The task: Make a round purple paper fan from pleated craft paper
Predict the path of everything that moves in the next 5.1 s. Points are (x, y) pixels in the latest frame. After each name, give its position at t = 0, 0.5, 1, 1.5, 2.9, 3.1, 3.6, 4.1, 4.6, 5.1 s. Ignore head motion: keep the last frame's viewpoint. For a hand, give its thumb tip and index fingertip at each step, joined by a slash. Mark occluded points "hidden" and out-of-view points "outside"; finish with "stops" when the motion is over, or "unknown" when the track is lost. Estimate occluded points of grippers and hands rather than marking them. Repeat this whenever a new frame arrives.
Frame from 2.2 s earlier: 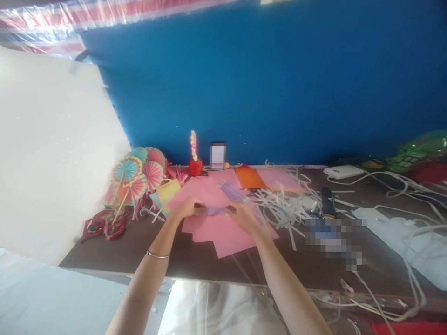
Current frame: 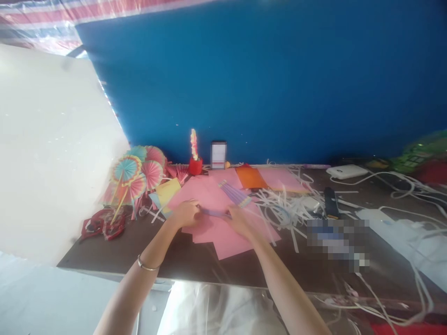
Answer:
purple pleated paper strip: (214, 213) (212, 209) (214, 209) (212, 204) (206, 203) (205, 201) (207, 199) (206, 197) (207, 197) (205, 200)
left hand: (201, 216)/(200, 215) (208, 213)/(209, 205) (203, 209)/(205, 209) (197, 204)/(199, 202) (191, 191)/(195, 190) (190, 191)/(192, 189) (197, 194)/(196, 192) (195, 193)/(195, 192) (202, 197)/(201, 193) (204, 198)/(204, 200)
right hand: (224, 215)/(226, 215) (223, 210)/(221, 214) (228, 210)/(218, 210) (231, 206)/(223, 206) (216, 207)/(214, 212) (215, 207)/(214, 212) (217, 205)/(217, 203) (219, 204)/(221, 205) (221, 201)/(221, 204) (217, 204)/(218, 204)

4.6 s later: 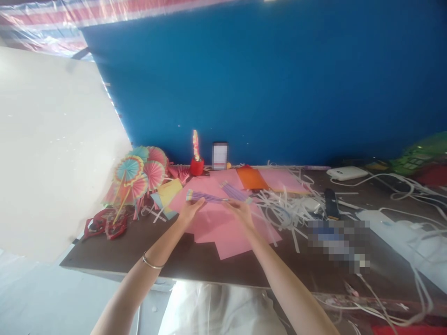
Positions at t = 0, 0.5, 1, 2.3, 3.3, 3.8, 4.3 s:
left hand: (203, 198)/(203, 193) (205, 199)/(205, 200) (211, 205)/(210, 200) (205, 197)/(205, 198) (194, 191)/(197, 191) (188, 189)/(195, 189) (191, 188)/(194, 188)

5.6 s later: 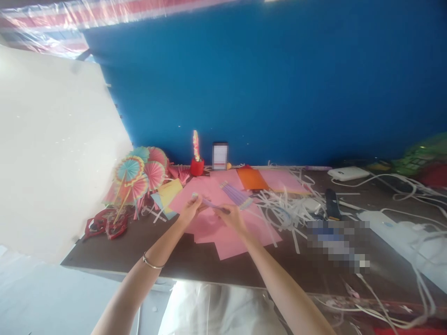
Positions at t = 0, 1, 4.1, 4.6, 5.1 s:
purple pleated paper strip: (210, 204) (206, 202) (198, 189) stops
left hand: (203, 196)/(205, 196) (190, 190)/(191, 189) (197, 194)/(198, 197) (198, 196)/(200, 198) (199, 198)/(202, 199)

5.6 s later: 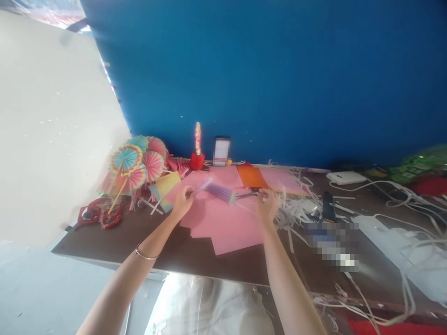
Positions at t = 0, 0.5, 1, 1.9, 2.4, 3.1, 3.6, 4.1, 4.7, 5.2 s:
purple pleated paper strip: (200, 188) (202, 184) (203, 182) (205, 187) (208, 188) (207, 193) (207, 193) (208, 195) (207, 194) (209, 197)
white double-sided tape roll: (263, 195) (264, 188) (230, 192) (215, 194) (215, 193) (211, 191) (210, 191) (214, 192) (233, 203) (221, 219)
left hand: (197, 194)/(194, 191) (201, 198)/(201, 196) (204, 199)/(204, 192) (204, 197)/(204, 194) (205, 198)/(205, 195) (208, 201)/(209, 199) (207, 201)/(207, 199) (211, 206)/(213, 201) (202, 196)/(201, 190) (205, 195)/(198, 189)
right hand: (262, 193)/(259, 190) (261, 197)/(258, 190) (243, 191)/(244, 186) (219, 207)/(216, 198) (219, 210)/(212, 204) (218, 213)/(209, 207) (212, 216)/(202, 213) (216, 211)/(209, 206) (229, 196)/(230, 196) (215, 204)/(215, 204)

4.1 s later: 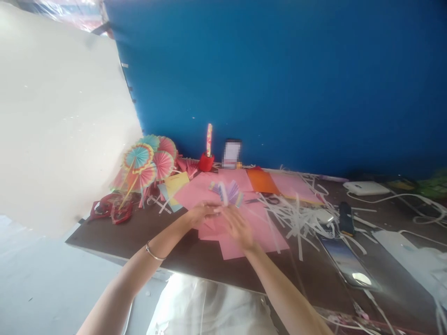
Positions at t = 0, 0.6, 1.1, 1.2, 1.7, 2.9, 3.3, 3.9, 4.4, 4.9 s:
white double-sided tape roll: (224, 195) (244, 207) (230, 223) (229, 223) (228, 221) (237, 212) (233, 210) hidden hidden hidden
left hand: (220, 209)/(222, 204) (210, 198)/(210, 192) (215, 197)/(207, 190) (217, 198)/(211, 191) (221, 202)/(217, 193) (211, 193)/(206, 190) (209, 193)/(205, 193) (210, 192)/(202, 190) (206, 188)/(208, 192) (210, 193)/(214, 196)
right hand: (226, 214)/(218, 209) (240, 200)/(240, 200) (224, 207)/(224, 207) (224, 206)/(223, 206) (224, 203)/(225, 204) (230, 210)/(221, 204) (234, 212)/(224, 203) (233, 212)/(221, 199) stops

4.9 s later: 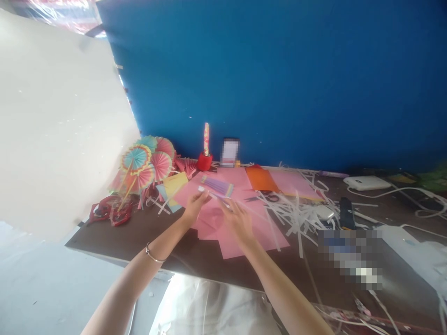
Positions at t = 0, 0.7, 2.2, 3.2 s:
purple pleated paper strip: (216, 195) (214, 195) (208, 193) (204, 191)

